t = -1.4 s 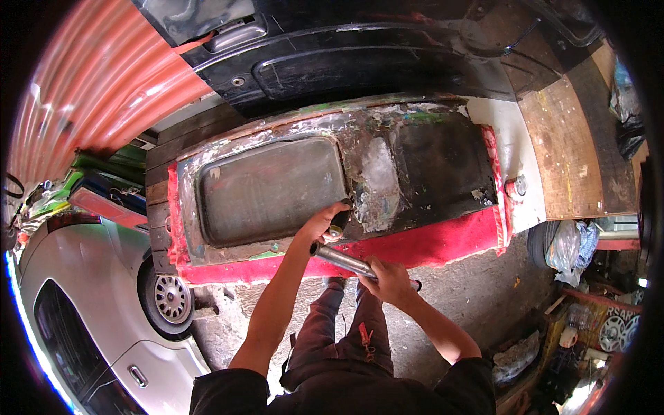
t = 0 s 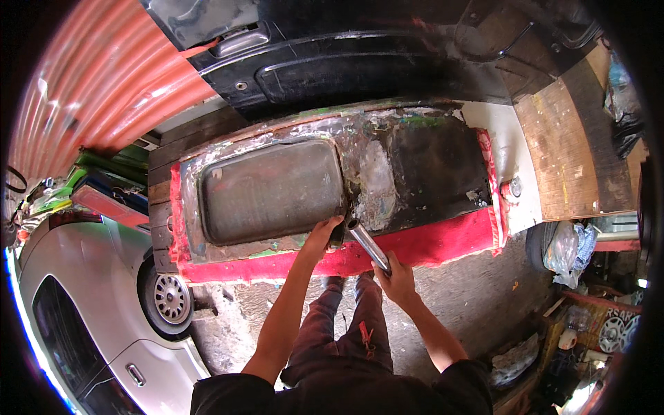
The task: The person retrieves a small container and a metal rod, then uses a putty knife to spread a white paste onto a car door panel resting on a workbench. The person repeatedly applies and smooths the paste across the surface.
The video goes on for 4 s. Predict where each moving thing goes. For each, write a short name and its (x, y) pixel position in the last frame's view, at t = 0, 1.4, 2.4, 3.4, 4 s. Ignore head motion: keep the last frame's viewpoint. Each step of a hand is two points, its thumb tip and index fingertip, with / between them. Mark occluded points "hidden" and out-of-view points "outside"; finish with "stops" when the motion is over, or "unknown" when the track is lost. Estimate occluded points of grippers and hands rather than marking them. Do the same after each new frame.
shiny metal pipe: (378, 255) (412, 206) (396, 181) (374, 133) (364, 115)
scraper with black and yellow handle: (337, 234) (329, 188) (335, 154) (335, 153) (343, 153)
left hand: (340, 216)/(344, 225) (336, 190)/(343, 187) (339, 158)/(338, 150) (339, 154)/(333, 147) (347, 154)/(342, 147)
right hand: (373, 265)/(383, 260) (406, 215)/(412, 212) (389, 186)/(394, 185) (375, 139)/(378, 130) (370, 124)/(364, 110)

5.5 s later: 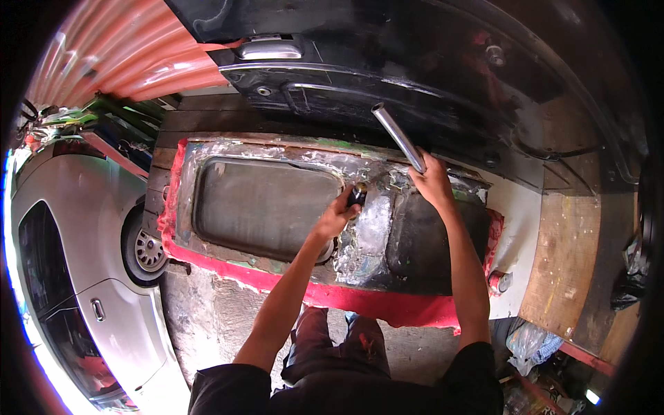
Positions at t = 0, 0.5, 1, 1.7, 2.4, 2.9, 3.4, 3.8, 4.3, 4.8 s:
shiny metal pipe: (410, 153) (396, 167) (402, 143) (390, 168) (414, 147) (401, 174) (391, 183) (386, 185) (383, 188) (390, 181)
scraper with black and yellow handle: (356, 198) (353, 189) (349, 189) (351, 189) (353, 192) (359, 195) (347, 190) (348, 187) (344, 182) (350, 185)
left hand: (361, 207)/(356, 186) (356, 197)/(349, 177) (353, 198)/(345, 179) (355, 198)/(347, 178) (356, 202)/(352, 180) (361, 205)/(357, 186) (361, 197)/(356, 188) (364, 190)/(355, 194) (360, 184)/(353, 193) (365, 190)/(359, 196)
right hand: (412, 166)/(413, 149) (398, 177)/(398, 157) (401, 155)/(401, 142) (395, 180)/(393, 162) (410, 162)/(412, 150) (407, 187)/(407, 168) (395, 196)/(395, 179) (390, 197)/(390, 182) (385, 200)/(385, 184) (393, 195)/(391, 176)

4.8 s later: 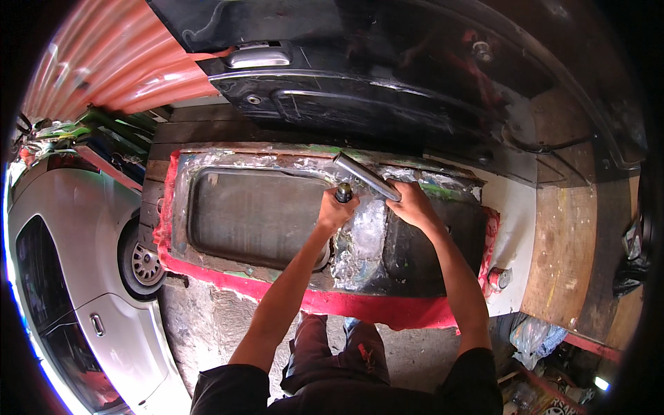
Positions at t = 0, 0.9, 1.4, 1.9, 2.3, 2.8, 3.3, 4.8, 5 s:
shiny metal pipe: (383, 188) (408, 156) (379, 191) (387, 190) (394, 181) (414, 168) (392, 200) (392, 159) (374, 196)
scraper with black and yellow handle: (343, 194) (350, 200) (348, 198) (349, 200) (351, 200) (350, 198) (360, 202) (344, 198) (342, 199)
left hand: (359, 199)/(352, 205) (362, 205)/(354, 209) (361, 196)/(356, 200) (362, 205)/(355, 210) (363, 207)/(354, 211) (365, 206)/(358, 208) (371, 210)/(362, 213) (356, 200)/(349, 205) (354, 200)/(348, 207)
right hand: (387, 202)/(385, 183) (403, 171)/(408, 167) (392, 198)/(392, 188) (399, 200)/(393, 183) (401, 192)/(398, 179) (408, 182)/(410, 168) (400, 213)/(399, 203) (389, 174)/(390, 162) (385, 201)/(382, 187)

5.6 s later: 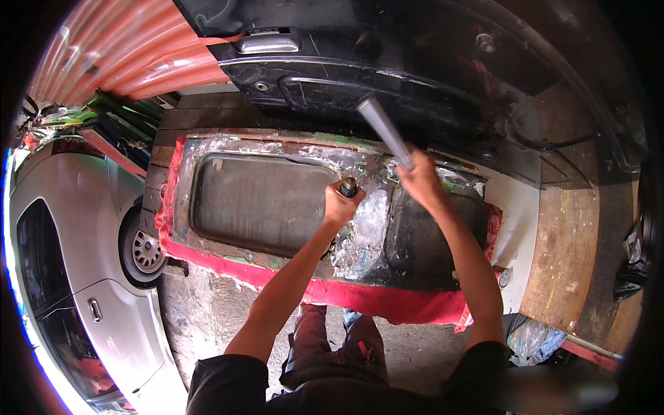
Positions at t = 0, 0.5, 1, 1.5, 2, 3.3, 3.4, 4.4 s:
shiny metal pipe: (399, 151) (381, 182) (401, 152) (387, 173) (392, 174) (395, 177) (394, 176) (388, 162)
right hand: (399, 167)/(399, 154) (392, 186)/(388, 174) (401, 167)/(401, 152) (396, 185)/(396, 178) (404, 185)/(399, 169) (398, 191)/(395, 178) (398, 190)/(395, 177) (392, 180)/(391, 170)

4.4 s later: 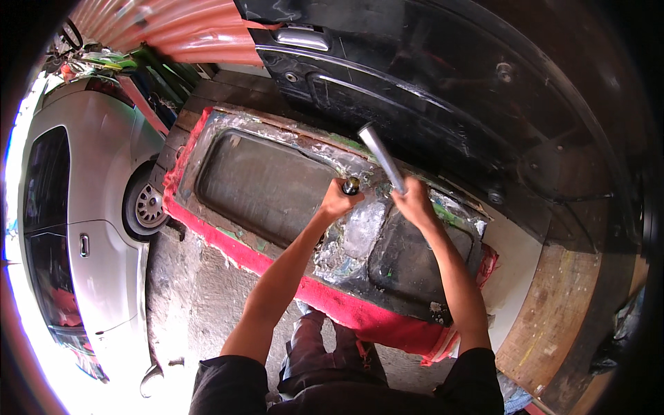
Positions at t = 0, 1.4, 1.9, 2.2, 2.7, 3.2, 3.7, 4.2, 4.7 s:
shiny metal pipe: (394, 177) (388, 198) (411, 184) (393, 199) (431, 187) (429, 194) (412, 216) (393, 186) (424, 170)
scraper with black and yellow handle: (351, 187) (353, 190) (356, 190) (354, 190) (359, 192) (356, 193) (325, 186) (346, 187) (351, 190)
left hand: (362, 195)/(352, 201) (365, 199)/(355, 203) (365, 200)/(355, 202) (365, 201)/(355, 202) (366, 202)/(358, 203) (364, 201)/(355, 203) (341, 189)/(332, 198) (361, 194)/(351, 199) (365, 199)/(355, 203)
right hand: (394, 196)/(395, 187) (399, 209)/(400, 196) (410, 196)/(413, 188) (403, 210)/(404, 194) (419, 199)/(423, 197) (418, 204)/(420, 195) (405, 227)/(409, 224) (392, 199)/(395, 191) (409, 184)/(414, 179)

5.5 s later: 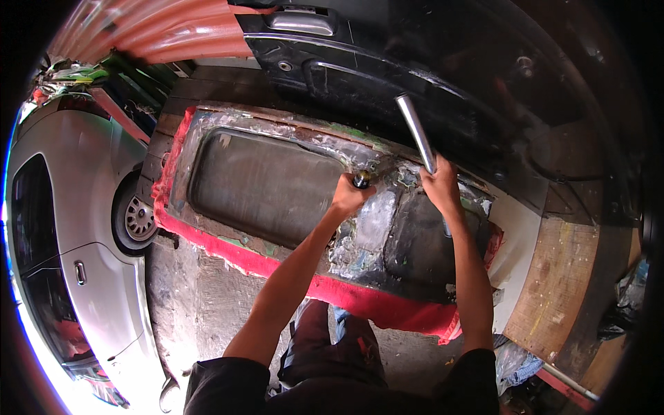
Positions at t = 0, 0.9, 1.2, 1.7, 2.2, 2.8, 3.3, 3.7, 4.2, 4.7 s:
shiny metal pipe: (428, 159) (398, 187) (440, 168) (399, 193) (401, 186) (412, 190) (416, 172) (432, 155) (422, 166) (432, 164)
right hand: (416, 175)/(419, 165) (415, 192)/(416, 183) (426, 182)/(429, 172) (413, 199)/(414, 189) (408, 199)/(409, 188) (411, 199)/(413, 184) (412, 182)/(415, 168) (425, 167)/(428, 159) (410, 180)/(411, 169) (425, 174)/(429, 155)

